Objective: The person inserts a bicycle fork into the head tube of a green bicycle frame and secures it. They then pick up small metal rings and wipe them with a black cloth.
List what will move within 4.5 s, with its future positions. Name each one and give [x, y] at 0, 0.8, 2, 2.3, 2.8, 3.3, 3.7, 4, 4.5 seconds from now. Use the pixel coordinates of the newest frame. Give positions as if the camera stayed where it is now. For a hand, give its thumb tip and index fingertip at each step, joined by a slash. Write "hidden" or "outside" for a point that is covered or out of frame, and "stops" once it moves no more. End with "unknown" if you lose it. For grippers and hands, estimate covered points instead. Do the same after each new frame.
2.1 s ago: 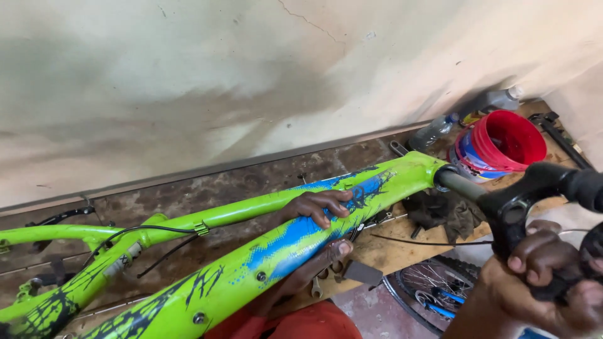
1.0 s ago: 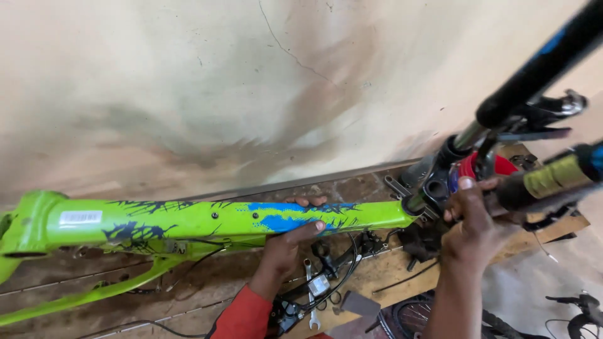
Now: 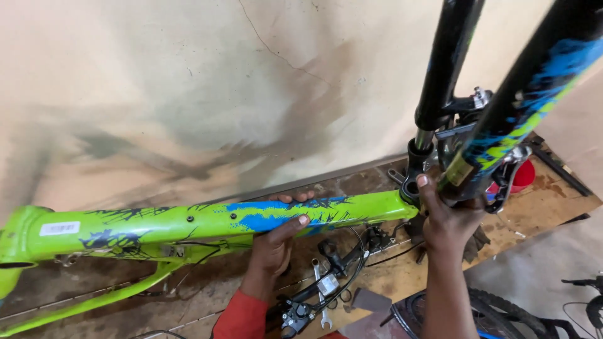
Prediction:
green bicycle frame: [217, 224] [217, 224] [210, 242] [208, 236] [215, 228] [222, 243] [232, 262] [243, 261] [263, 265]
black suspension fork: [471, 113] [472, 128] [433, 138] [426, 134] [419, 147] [415, 156] [419, 180] [417, 196] [403, 219]
left hand: [310, 221]/[291, 202] [312, 243]/[297, 214] [296, 255]/[286, 231] [282, 245]/[282, 224] [283, 243]/[285, 223] [292, 260]/[291, 239] [305, 289]/[299, 261] [312, 290]/[307, 269] [319, 286]/[313, 277]
right hand: [416, 171]/[439, 170] [443, 187]/[455, 196] [454, 218]/[447, 179] [441, 212]/[443, 172] [448, 208]/[466, 172] [443, 209]/[457, 178] [447, 230]/[455, 207] [445, 240]/[453, 220] [430, 257]/[432, 247]

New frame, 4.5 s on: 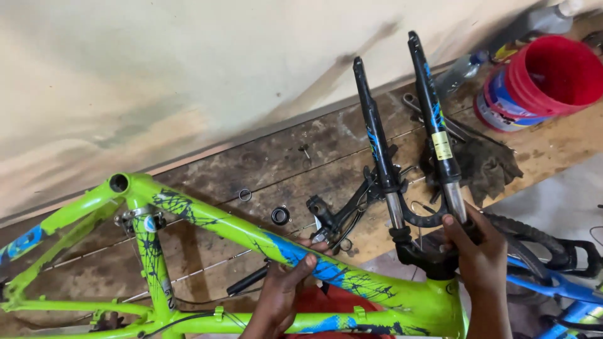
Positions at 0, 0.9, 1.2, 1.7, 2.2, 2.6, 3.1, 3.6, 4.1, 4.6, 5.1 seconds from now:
green bicycle frame: [250, 237] [251, 232] [253, 229] [253, 220] [256, 210] [258, 207] [250, 198] [245, 170] [240, 151] [239, 147] [236, 149]
black suspension fork: [417, 171] [398, 172] [398, 172] [396, 165] [395, 157] [393, 151] [420, 140] [445, 136] [405, 122] [405, 121] [398, 120]
left hand: [314, 257]/[308, 244] [305, 235]/[312, 235] [304, 230]/[311, 234] [304, 227]/[309, 232] [289, 220]/[292, 223] [286, 318]/[274, 290] [232, 267]/[219, 264] [182, 221]/[171, 196] [183, 176]/[150, 145] [173, 166]/[145, 142] [172, 221]/[133, 135]
right hand: [448, 219]/[452, 204] [426, 329]/[411, 328] [377, 318]/[371, 315] [377, 245]/[369, 239] [405, 230]/[392, 217] [415, 209]/[400, 192] [414, 185]/[415, 155] [420, 169]/[426, 138] [419, 112]/[430, 111] [409, 110]/[404, 94] [392, 134]/[417, 91]

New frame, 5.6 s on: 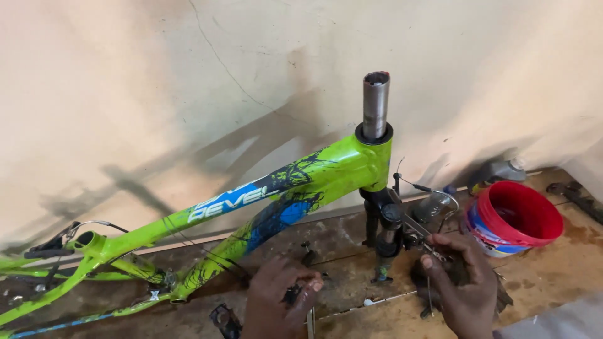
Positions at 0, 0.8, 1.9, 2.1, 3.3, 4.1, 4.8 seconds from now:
black handlebar with brake levers: [326, 313] [326, 313] outside outside [184, 337] outside outside
black headset cap ring: [269, 301] [269, 301] [269, 301] [269, 301] [269, 301] [267, 303] [302, 296]
left hand: [319, 280]/[317, 279] [326, 282]/[327, 281] [247, 331]/[243, 314] [255, 338]/[251, 310] outside/[196, 334] outside/[253, 332] [282, 328]/[269, 300]
right hand: [428, 258]/[439, 241] [403, 275]/[400, 260] [305, 289]/[316, 273] [300, 305]/[303, 275] outside [263, 311]/[263, 303] [306, 296]/[303, 299]

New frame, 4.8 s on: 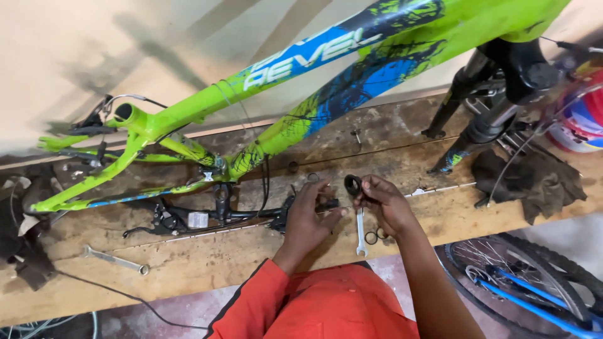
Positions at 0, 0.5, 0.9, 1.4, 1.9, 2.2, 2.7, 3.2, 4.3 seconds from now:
black headset cap ring: [352, 185] [372, 192] [382, 187] [379, 192] [367, 193] [364, 200] [368, 220] [380, 222] [381, 217]
left hand: [345, 212]/[331, 186] [380, 207]/[373, 180] [389, 200]/[387, 170] [379, 193]/[374, 188] [371, 194]/[366, 198] [371, 202]/[365, 205] [380, 227]/[366, 228] [388, 226]/[379, 227] [388, 222]/[381, 223]
right hand: [363, 184]/[359, 187] [379, 193]/[373, 197] [389, 188]/[377, 187] [403, 198]/[389, 190] [407, 201]/[395, 196] [391, 219]/[388, 208] [388, 229]/[390, 212] [392, 228]/[392, 216] [403, 229]/[404, 217]

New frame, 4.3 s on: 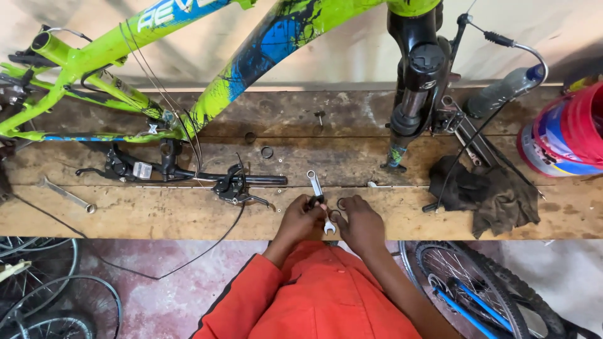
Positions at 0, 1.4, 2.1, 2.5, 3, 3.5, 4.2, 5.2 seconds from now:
black headset cap ring: [315, 202] [243, 158] [224, 150] [224, 147] [299, 165] [351, 184] [352, 192] [402, 198]
thin metal ring: [267, 152] [264, 152] [263, 141] [262, 135] [333, 171] [389, 202] [385, 210] hidden
small dark ring: [250, 137] [250, 137] [242, 134] [261, 134] [335, 173] [390, 203] hidden hidden
left hand: [324, 209]/[319, 208] [254, 163]/[250, 161] [234, 156]/[233, 153] [234, 156]/[236, 151] [305, 178]/[304, 172] [360, 192]/[357, 194] [363, 198]/[360, 197] [403, 205]/[405, 204]
right hand: [337, 218]/[342, 207] [264, 160]/[266, 147] [236, 144]/[233, 134] [250, 140]/[251, 130] [318, 175]/[328, 163] [383, 209]/[389, 197] [397, 209]/[402, 202] [496, 198]/[505, 201]

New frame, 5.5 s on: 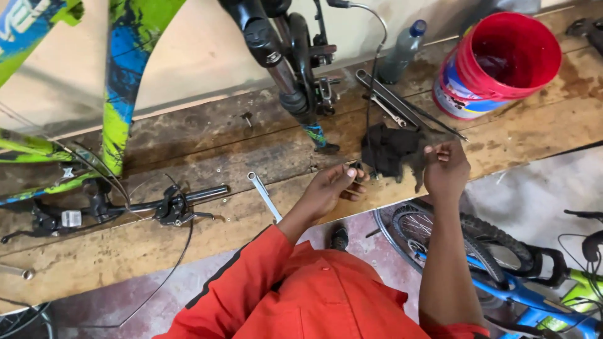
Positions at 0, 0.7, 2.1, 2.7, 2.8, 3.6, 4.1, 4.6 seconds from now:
black headset cap ring: [356, 169] [346, 162] [339, 178] hidden hidden hidden hidden hidden
dark dirty cloth: [433, 153] [402, 157] [360, 192] [353, 201] [348, 203] [341, 203] [335, 204] [334, 198]
left hand: [353, 172]/[359, 176] [339, 163]/[348, 168] [340, 182]/[344, 176] [333, 193]/[330, 194] [333, 187]/[330, 184] [322, 196]/[320, 182] [321, 183]/[323, 172] [318, 172]/[325, 170]
right hand: [429, 149]/[437, 151] [379, 170]/[389, 154] [350, 182]/[350, 181] [345, 187]/[344, 183] [348, 182]/[346, 181] [332, 190]/[331, 185] [336, 178]/[336, 178] [340, 169]/[339, 174]

